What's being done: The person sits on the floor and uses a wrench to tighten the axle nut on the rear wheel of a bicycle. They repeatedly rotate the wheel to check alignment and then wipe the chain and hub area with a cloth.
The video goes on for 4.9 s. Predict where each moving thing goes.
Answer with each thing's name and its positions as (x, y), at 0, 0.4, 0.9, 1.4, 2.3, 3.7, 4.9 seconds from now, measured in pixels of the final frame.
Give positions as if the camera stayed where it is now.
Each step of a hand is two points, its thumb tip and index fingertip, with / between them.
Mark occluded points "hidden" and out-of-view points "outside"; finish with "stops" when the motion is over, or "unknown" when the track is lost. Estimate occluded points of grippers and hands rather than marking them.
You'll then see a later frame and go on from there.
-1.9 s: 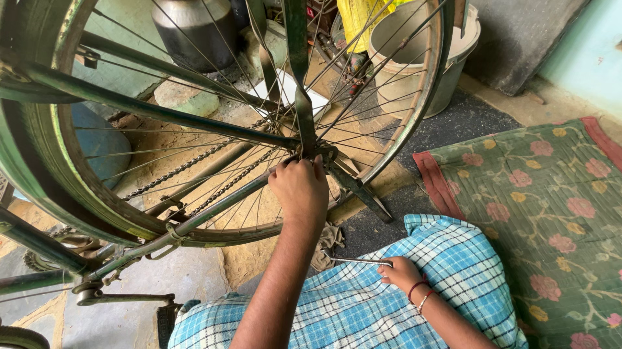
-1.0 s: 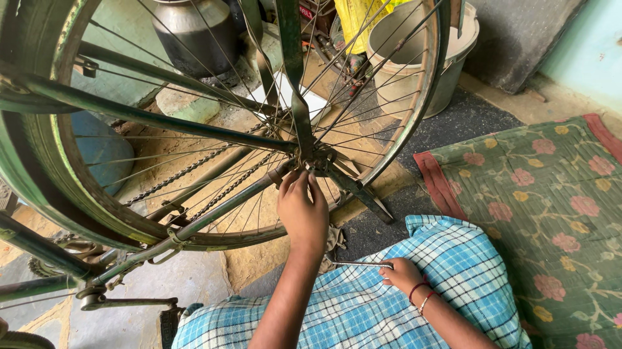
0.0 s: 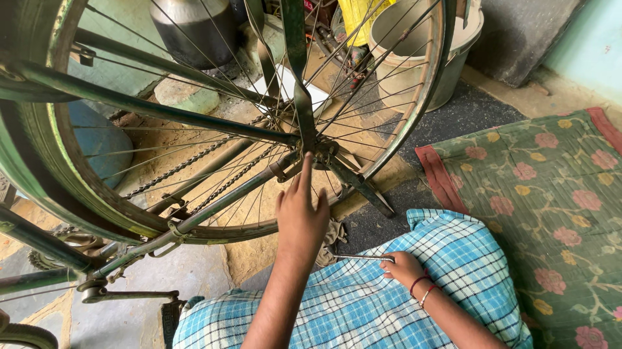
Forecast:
metal ring wrench: (363, 257) (365, 250) (366, 250) (368, 241) (384, 229) (381, 232) (375, 230)
grey-brown rag: (331, 240) (331, 240) (331, 240) (331, 240) (331, 240) (331, 240) (324, 229)
left hand: (322, 194)/(304, 156) (321, 215)/(319, 214) (315, 216)/(313, 206) (317, 244)/(318, 232) (341, 235)/(341, 211) (326, 240)/(334, 216) (321, 244)/(312, 226)
right hand: (386, 263)/(381, 260) (385, 257)/(382, 261) (387, 257)/(385, 262) (389, 252)/(384, 252) (397, 244)/(388, 248) (397, 247)/(391, 250) (390, 246)/(384, 248)

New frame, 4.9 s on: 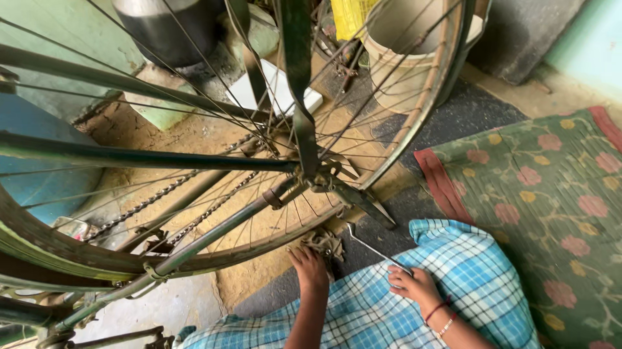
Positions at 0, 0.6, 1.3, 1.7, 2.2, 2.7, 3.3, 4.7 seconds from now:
grey-brown rag: (322, 246) (320, 255) (328, 204) (332, 216) (315, 208) (320, 192) (326, 214) (337, 229)
left hand: (322, 269)/(311, 248) (302, 252)/(306, 247) (328, 231)/(317, 202) (310, 231)/(316, 219) (322, 224)/(318, 202) (328, 207)/(329, 201) (323, 236)/(314, 210) (325, 229)/(322, 208)

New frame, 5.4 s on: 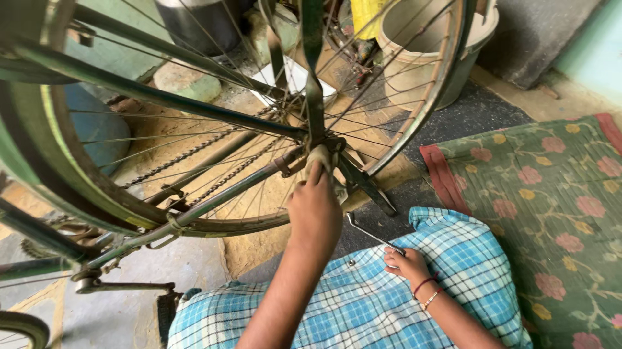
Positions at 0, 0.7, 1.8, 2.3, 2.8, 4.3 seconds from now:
grey-brown rag: (325, 170) (308, 233) (327, 234) stops
left hand: (328, 194)/(325, 174) (291, 233)/(283, 231) (322, 213)/(323, 185) (314, 184)/(321, 154) (312, 187)/(320, 161) (324, 234)/(327, 211)

